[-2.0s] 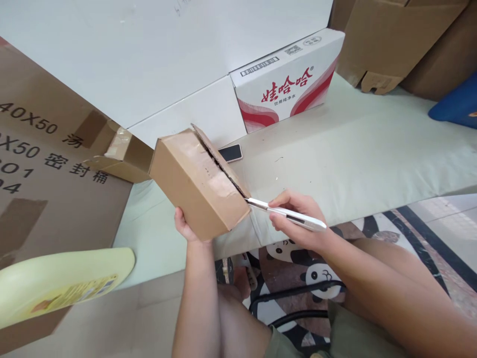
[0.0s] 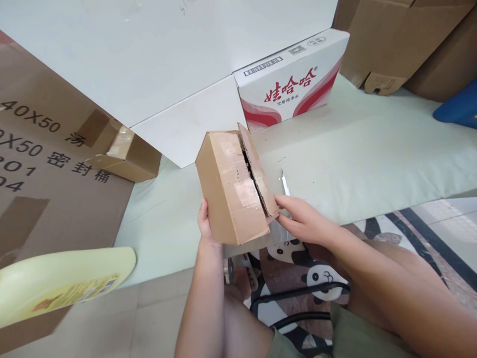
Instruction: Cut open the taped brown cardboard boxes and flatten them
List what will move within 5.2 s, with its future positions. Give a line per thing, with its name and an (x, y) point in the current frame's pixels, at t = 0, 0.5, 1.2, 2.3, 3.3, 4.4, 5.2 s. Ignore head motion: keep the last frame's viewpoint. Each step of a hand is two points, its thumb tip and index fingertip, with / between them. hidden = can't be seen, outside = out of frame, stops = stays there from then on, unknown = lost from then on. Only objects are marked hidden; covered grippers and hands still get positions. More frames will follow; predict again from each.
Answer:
right hand: (275, 212)/(267, 217) (274, 214)/(270, 220) (273, 217)/(270, 222) (271, 220)/(264, 226) (271, 220)/(265, 227) unknown

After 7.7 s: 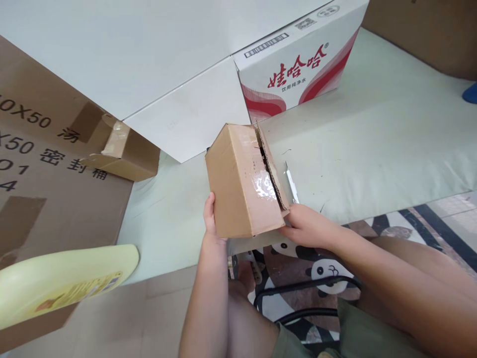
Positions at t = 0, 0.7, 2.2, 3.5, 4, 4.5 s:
small taped brown cardboard box: (246, 180) (247, 180) (248, 180) (256, 179) (266, 177) (249, 170)
left hand: (211, 192)/(227, 188) (213, 191)/(229, 188) (215, 191)/(230, 189) (224, 189)/(238, 189) (245, 201)/(243, 189) (225, 204)/(235, 192)
right hand: (277, 226)/(275, 234) (277, 228)/(276, 235) (275, 236)/(274, 239) (266, 242)/(280, 248) (269, 238)/(276, 245) (272, 231)/(277, 239)

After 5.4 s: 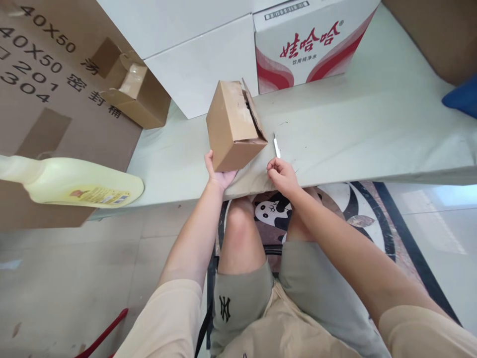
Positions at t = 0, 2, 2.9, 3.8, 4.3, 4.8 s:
small taped brown cardboard box: (234, 125) (234, 121) (235, 124) (250, 118) (231, 128) (240, 138)
left hand: (211, 149)/(225, 148) (211, 148)/(226, 146) (209, 147)/(228, 144) (242, 159)/(224, 132) (204, 151)/(202, 147) (212, 156)/(217, 155)

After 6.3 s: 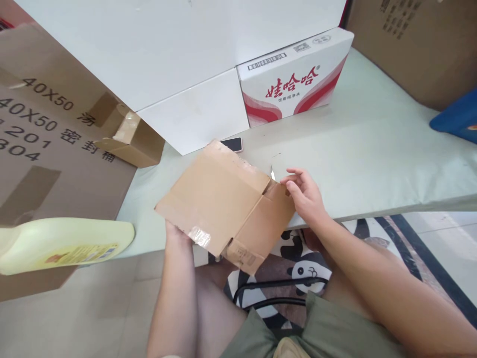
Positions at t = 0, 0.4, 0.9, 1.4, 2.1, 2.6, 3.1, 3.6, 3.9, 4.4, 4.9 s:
small taped brown cardboard box: (226, 206) (234, 196) outside (399, 57) stops
brown cardboard box with notched tabs: (134, 140) (134, 140) (134, 140) (134, 140) (134, 144) (134, 148) (187, 213) (216, 205) (210, 203) (208, 208) (217, 216)
left hand: (172, 195)/(186, 199) (170, 195)/(183, 189) (178, 189)/(190, 189) (173, 192)/(182, 192) (161, 201)/(163, 200) (143, 203)/(147, 207) (107, 216)/(119, 210) (158, 189)/(174, 184) (141, 197)/(145, 193) (127, 197)/(156, 207) (185, 190)/(186, 177)
right hand: (286, 181)/(285, 173) (275, 200)/(278, 207) (460, 139)/(455, 168) (321, 173)/(322, 167) (175, 178)/(173, 175) (129, 160)/(127, 157) (201, 246)/(192, 259) (252, 225)/(243, 233) (254, 224)/(241, 222) (254, 226)/(234, 213) (251, 247)/(245, 244)

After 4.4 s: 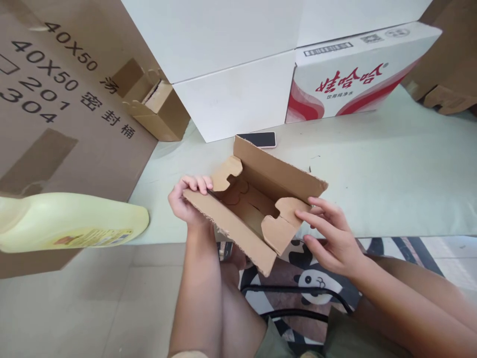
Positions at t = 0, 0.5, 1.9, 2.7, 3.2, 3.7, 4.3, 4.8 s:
white utility knife: (314, 194) (314, 194) (314, 194) (324, 180) (320, 188) (306, 194) (326, 191) (313, 188)
brown cardboard box with notched tabs: (253, 204) (263, 214) (259, 187) (248, 188) (254, 191) (253, 185) (255, 189) (257, 192)
left hand: (169, 178)/(194, 194) (230, 180)/(227, 165) (227, 189)/(239, 188) (219, 187)/(230, 182) (234, 193)/(241, 189) (233, 188)/(243, 185) (233, 188)/(243, 187) (239, 194)/(248, 190)
right hand: (307, 232)/(295, 215) (312, 258)/(312, 255) (311, 229)/(297, 206) (338, 192)/(324, 177) (330, 199)/(316, 182) (316, 210)/(301, 192) (333, 200)/(318, 181) (324, 201)/(311, 183)

